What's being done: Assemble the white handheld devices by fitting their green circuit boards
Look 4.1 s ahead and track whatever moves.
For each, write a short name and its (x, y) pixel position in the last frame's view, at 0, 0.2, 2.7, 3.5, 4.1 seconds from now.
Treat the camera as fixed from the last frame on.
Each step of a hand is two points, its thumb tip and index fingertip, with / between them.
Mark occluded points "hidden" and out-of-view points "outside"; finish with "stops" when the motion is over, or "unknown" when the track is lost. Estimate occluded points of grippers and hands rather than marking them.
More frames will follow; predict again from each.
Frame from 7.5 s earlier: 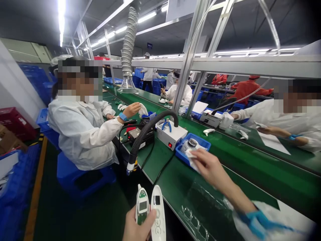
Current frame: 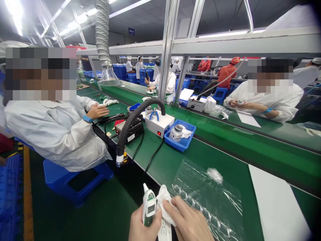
white thermometer body with green circuit board: (149, 208) (149, 207) (141, 198) (143, 204) (145, 203)
white front cover with buttons: (165, 218) (164, 218) (157, 205) (160, 217) (160, 216)
white wiping cloth: (166, 203) (166, 204) (183, 133) (160, 196) (163, 194)
left hand: (162, 207)/(159, 214) (162, 206)/(159, 213) (156, 196)/(153, 207) (156, 201)/(154, 209) (157, 201)/(155, 210)
right hand: (172, 214)/(163, 200) (174, 213)/(163, 204) (181, 136)/(182, 142) (171, 218)/(155, 195) (170, 208)/(158, 199)

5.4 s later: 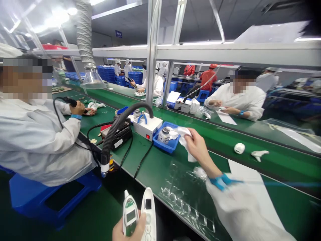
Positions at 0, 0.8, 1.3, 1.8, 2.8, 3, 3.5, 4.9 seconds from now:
white thermometer body with green circuit board: hidden hidden hidden (163, 201) (185, 209) (188, 213) (201, 218) hidden
white front cover with buttons: hidden hidden hidden (176, 211) (202, 228) (210, 221) (199, 220) hidden
white wiping cloth: (185, 139) (174, 136) stops
white thermometer body with green circuit board: (259, 155) (251, 144) (219, 139) (203, 137) (195, 142) stops
white front cover with buttons: (239, 148) (228, 142) (217, 143) (203, 145) (199, 153) stops
right hand: (185, 136)/(181, 131) (228, 141)/(238, 141) (221, 143)/(222, 142) (207, 147)/(206, 148) (220, 236)/(200, 217) (214, 230)/(199, 213) (195, 234)/(187, 214) outside/(264, 225)

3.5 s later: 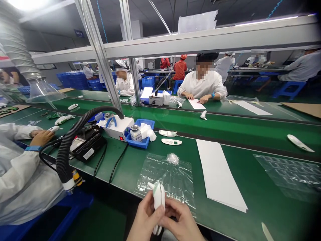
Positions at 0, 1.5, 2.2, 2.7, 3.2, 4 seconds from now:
white thermometer body with green circuit board: (157, 203) hidden (251, 175) (258, 179) (240, 183) (237, 183)
white front cover with buttons: (162, 204) hidden (213, 186) (208, 188) (203, 191) (202, 192)
right hand: (155, 219)/(153, 202) (224, 200)/(214, 189) (224, 169)/(226, 172) (215, 179)/(217, 187) (207, 177)/(208, 184) (204, 177)/(206, 183)

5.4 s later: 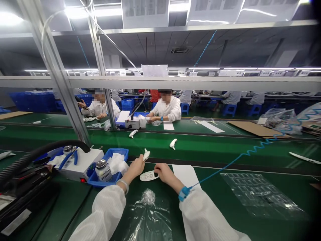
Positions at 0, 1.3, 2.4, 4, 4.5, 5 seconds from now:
white thermometer body with green circuit board: (145, 156) outside outside hidden hidden outside
white front cover with buttons: (149, 176) outside outside outside outside outside
left hand: (149, 162)/(147, 160) outside outside unknown
right hand: (154, 169)/(154, 171) (147, 194)/(147, 199) outside outside outside outside

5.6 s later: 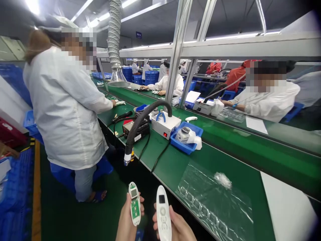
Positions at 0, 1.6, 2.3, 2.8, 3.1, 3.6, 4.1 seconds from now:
white thermometer body with green circuit board: (134, 204) (177, 208) outside (315, 237) (301, 233) outside outside
white front cover with buttons: hidden (182, 212) outside outside outside outside outside
left hand: (131, 191)/(139, 192) (187, 212)/(182, 205) unknown

